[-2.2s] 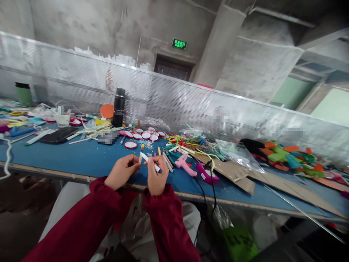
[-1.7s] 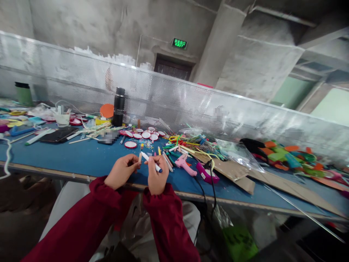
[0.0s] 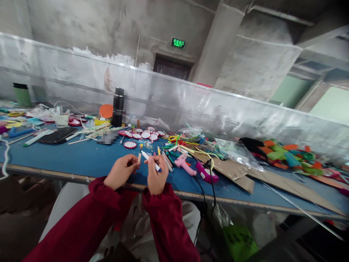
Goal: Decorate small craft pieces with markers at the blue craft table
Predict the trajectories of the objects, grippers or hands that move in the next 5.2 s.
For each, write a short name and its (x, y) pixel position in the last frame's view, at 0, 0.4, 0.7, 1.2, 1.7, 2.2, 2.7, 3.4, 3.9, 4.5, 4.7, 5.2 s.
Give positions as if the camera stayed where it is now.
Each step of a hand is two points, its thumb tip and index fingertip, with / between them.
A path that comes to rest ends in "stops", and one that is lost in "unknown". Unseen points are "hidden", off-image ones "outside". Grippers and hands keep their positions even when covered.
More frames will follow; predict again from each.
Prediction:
right hand: (152, 158)/(148, 162) (152, 158)/(149, 162) (152, 158)/(148, 162) (153, 159)/(148, 163) (153, 156)/(149, 153) (144, 159)/(146, 156) (144, 160)/(146, 157) (144, 160)/(146, 158) (144, 160)/(146, 157) (144, 160)/(145, 157) (145, 160)/(146, 157) (159, 157)/(152, 151)

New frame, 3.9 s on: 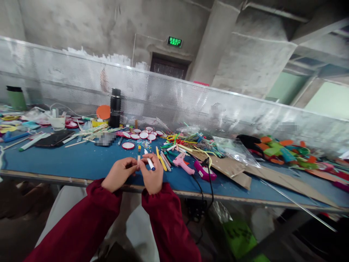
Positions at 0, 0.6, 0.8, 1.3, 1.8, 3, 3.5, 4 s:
right hand: (142, 161)/(144, 158) (142, 161)/(143, 158) (143, 161)/(144, 158) (156, 157)/(150, 152) (151, 159)/(151, 161) (150, 160)/(148, 164) stops

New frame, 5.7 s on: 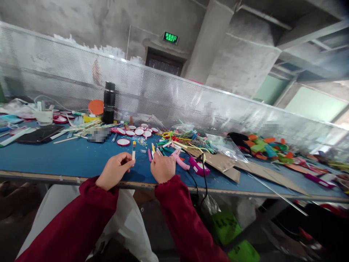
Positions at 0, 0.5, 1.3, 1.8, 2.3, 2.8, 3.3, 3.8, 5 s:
dark pink marker: (149, 155) (149, 155) (147, 150) (137, 159) (140, 159) (151, 157) (142, 164) (143, 163) (164, 158)
right hand: (155, 160)/(155, 159) (152, 155)/(156, 157) (151, 153)/(153, 154) (141, 164)/(143, 167) (140, 162)/(139, 160) (153, 158)/(149, 151) (141, 162)/(141, 163) (141, 161)/(141, 162) (166, 169)/(162, 162)

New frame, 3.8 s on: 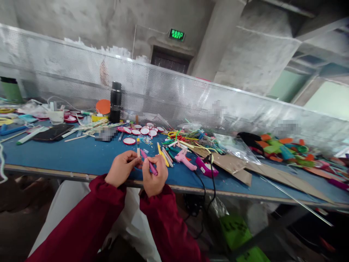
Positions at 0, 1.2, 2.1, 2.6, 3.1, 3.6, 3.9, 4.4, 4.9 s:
wooden craft stick with yellow tip: (139, 149) (138, 149) (139, 150) (131, 145) (133, 146) (133, 146) (123, 141) (121, 144) (138, 144)
dark pink marker: (149, 162) (170, 158) (154, 162) stops
light pink marker: hidden hidden hidden hidden hidden hidden (146, 96) (146, 162) (152, 173)
left hand: (143, 158)/(141, 160) (142, 157)/(140, 160) (143, 157)/(141, 162) (137, 151)/(136, 156) (136, 149)/(136, 157) (136, 149)/(136, 157) (127, 146)/(129, 152) (127, 153)/(130, 160) (131, 153)/(133, 156)
right hand: (147, 160)/(147, 161) (173, 169)/(168, 162) (154, 161)/(158, 161) (142, 116)/(142, 119) unknown

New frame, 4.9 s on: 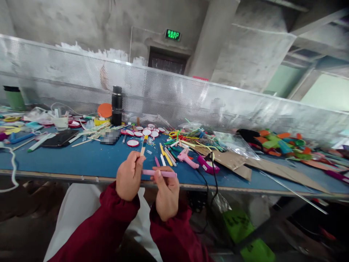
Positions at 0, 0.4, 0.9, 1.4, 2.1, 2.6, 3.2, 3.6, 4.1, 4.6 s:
wooden craft stick with yellow tip: (143, 147) (127, 143) (135, 146) (138, 147) stops
light pink marker: (159, 173) (183, 163) (152, 161) (148, 163) stops
left hand: (138, 156)/(140, 158) (129, 149)/(131, 152) (140, 154)/(141, 155) (140, 156)/(141, 157) stops
right hand: (163, 168)/(160, 169) (184, 160)/(180, 160) (149, 156)/(149, 157) (143, 156)/(144, 159) stops

